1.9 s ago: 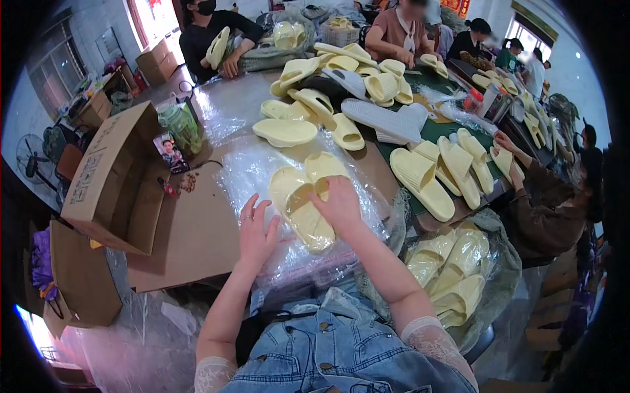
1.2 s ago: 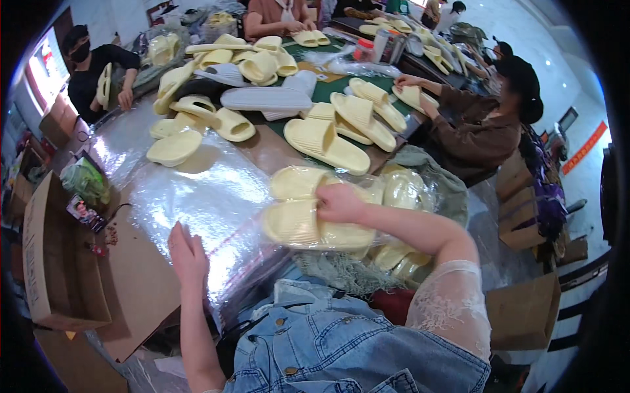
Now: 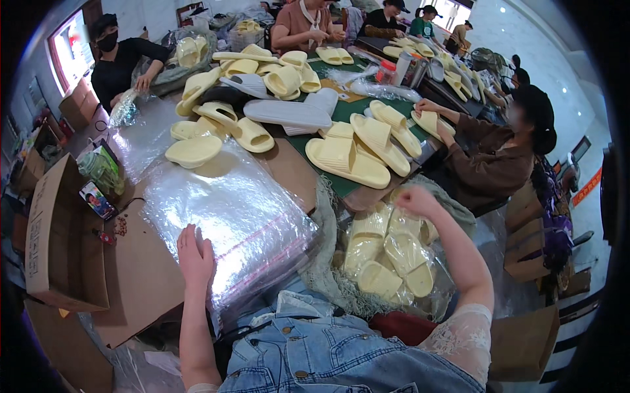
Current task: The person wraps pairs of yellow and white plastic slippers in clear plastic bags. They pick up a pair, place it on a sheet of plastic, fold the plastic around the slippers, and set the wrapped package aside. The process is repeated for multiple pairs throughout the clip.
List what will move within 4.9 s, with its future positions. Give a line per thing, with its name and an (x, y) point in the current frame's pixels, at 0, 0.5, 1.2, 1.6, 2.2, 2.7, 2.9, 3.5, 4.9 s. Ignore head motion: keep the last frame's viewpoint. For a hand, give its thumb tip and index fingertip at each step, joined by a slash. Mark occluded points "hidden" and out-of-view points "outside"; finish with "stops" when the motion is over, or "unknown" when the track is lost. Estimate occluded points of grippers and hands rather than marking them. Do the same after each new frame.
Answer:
pair of yellow slippers: (386, 136) (383, 131) (255, 206) (249, 208) (249, 213) (247, 213) (261, 207) (323, 225) (294, 261)
left hand: (205, 242)/(192, 226) (210, 245)/(196, 230) (210, 242)/(197, 228) (211, 243)/(201, 230) (209, 243)/(200, 231) (211, 242)/(201, 229) (218, 244)/(202, 229) (233, 251)/(224, 234) (238, 240)/(234, 237)
right hand: (396, 205)/(401, 204) (387, 131)/(395, 126) (264, 196)/(269, 180) (254, 209)/(258, 185) (248, 208)/(255, 202) (243, 206)/(257, 204) (267, 199)/(275, 199) (328, 218)/(324, 207) (301, 254)/(309, 248)

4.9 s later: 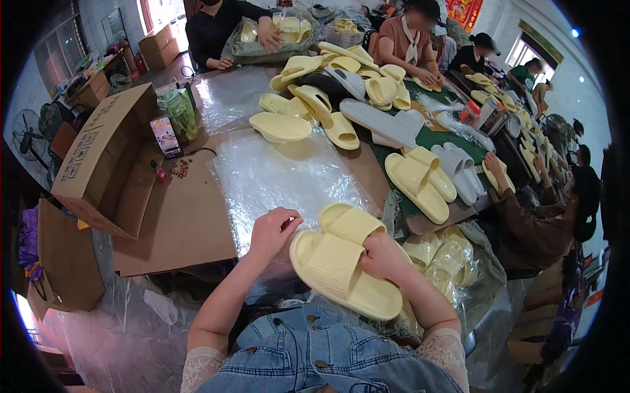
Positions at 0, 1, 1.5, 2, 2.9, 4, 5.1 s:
pair of yellow slippers: (346, 258) (292, 189) (299, 189) stops
left hand: (301, 221)/(297, 218) (308, 258)/(308, 251) (251, 258)/(266, 240) (262, 271)/(274, 262) (246, 230)/(252, 246) (255, 227)/(249, 217) (287, 250)/(264, 214)
right hand: (353, 255)/(362, 252) (288, 181)/(301, 185) (316, 246)/(315, 228) (368, 252)/(352, 241) (359, 202)/(361, 209) (316, 218)/(334, 192) (296, 193)/(316, 182)

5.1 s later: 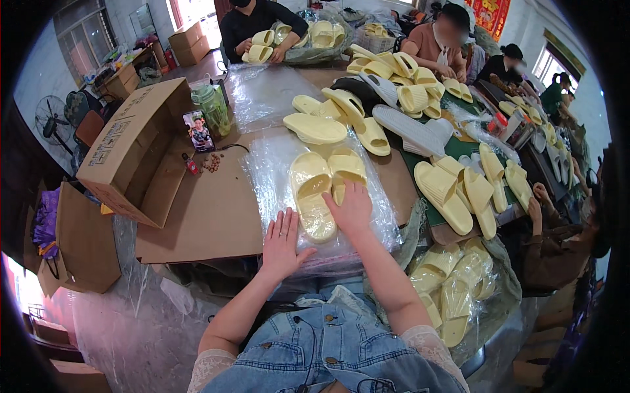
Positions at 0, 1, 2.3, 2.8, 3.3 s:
left hand: (313, 250)/(293, 213) (218, 169)/(216, 167) (257, 152)/(259, 150) outside (362, 283)/(371, 268)
right hand: (326, 194)/(346, 185) (326, 192)/(336, 193) (322, 191)/(332, 191) (325, 191)/(334, 192) (323, 192)/(339, 186)

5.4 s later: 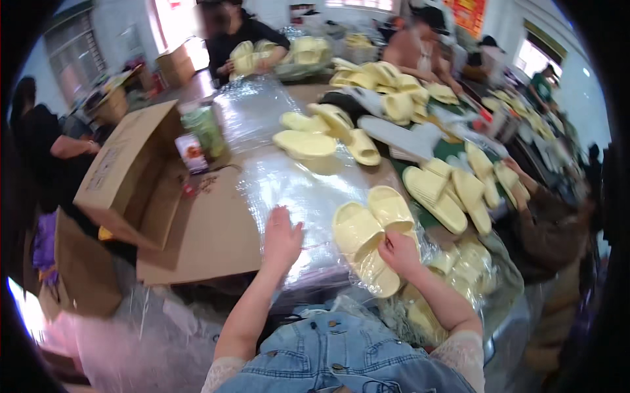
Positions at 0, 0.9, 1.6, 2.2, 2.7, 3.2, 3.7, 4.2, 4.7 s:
pair of yellow slippers: (375, 236) (472, 282) stops
pair of yellow slippers: (475, 188) (475, 188) (475, 188) (447, 161) (324, 205) (321, 214) (311, 220) (313, 222) (321, 222)
clear plastic bag: (375, 241) (471, 284) stops
left hand: (300, 225)/(284, 209) (296, 224)/(280, 205) (298, 227)/(282, 206) (303, 228)/(285, 207) (303, 227)/(286, 207) (299, 226)/(288, 208) (309, 232)/(302, 210) (287, 218)/(283, 207) (299, 225)/(292, 210)
right hand: (383, 242)/(389, 242) (473, 276)/(477, 279) (482, 225)/(489, 226) (444, 168)/(450, 172) (317, 212)/(319, 209) (334, 213)/(343, 212) (328, 215)/(329, 212) (332, 226)/(341, 205) (335, 216)/(335, 207)

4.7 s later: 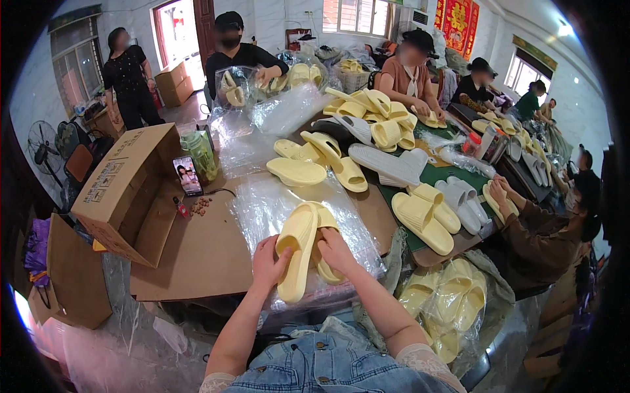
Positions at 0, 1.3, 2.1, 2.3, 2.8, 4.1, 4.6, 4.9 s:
left hand: (286, 250)/(279, 236) (281, 249)/(274, 233) (283, 250)/(270, 229) (283, 249)/(270, 229) (283, 249)/(269, 229) (356, 342)/(402, 363) (358, 352)/(395, 376) (330, 310)/(368, 332)
right hand: (320, 241)/(321, 233) (299, 251)/(317, 248) (302, 241)/(318, 239) stops

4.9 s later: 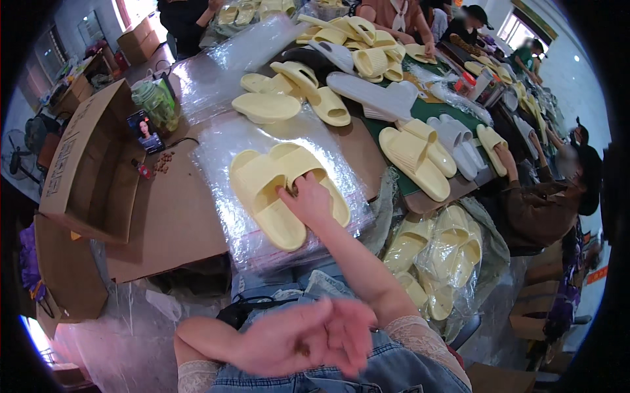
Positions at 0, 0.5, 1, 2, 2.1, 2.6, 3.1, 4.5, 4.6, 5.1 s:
pair of yellow slippers: (286, 192) (288, 191) (288, 192) (288, 193) (288, 192) (284, 190) (288, 191) (372, 209) (368, 216) (337, 244)
small brown snack piece: (303, 349) (245, 266) hidden hidden (274, 344) hidden hidden hidden hidden hidden
left hand: (310, 290)/(360, 318) (233, 220)/(261, 215) (347, 370)/(408, 390) (327, 345)/(376, 380) (281, 288)/(317, 318) (109, 170)/(96, 167) (180, 186)/(179, 185) (282, 217)/(278, 200) (279, 213)/(277, 200) (283, 201)/(283, 198)
right hand: (280, 191)/(295, 187) (281, 190)/(294, 180) (281, 190)/(293, 179) (281, 190)/(294, 180) (282, 191)/(294, 181) (282, 189)/(296, 181) (279, 190)/(300, 189) (381, 199)/(379, 200) (378, 209)/(376, 208) (342, 245)/(357, 245)

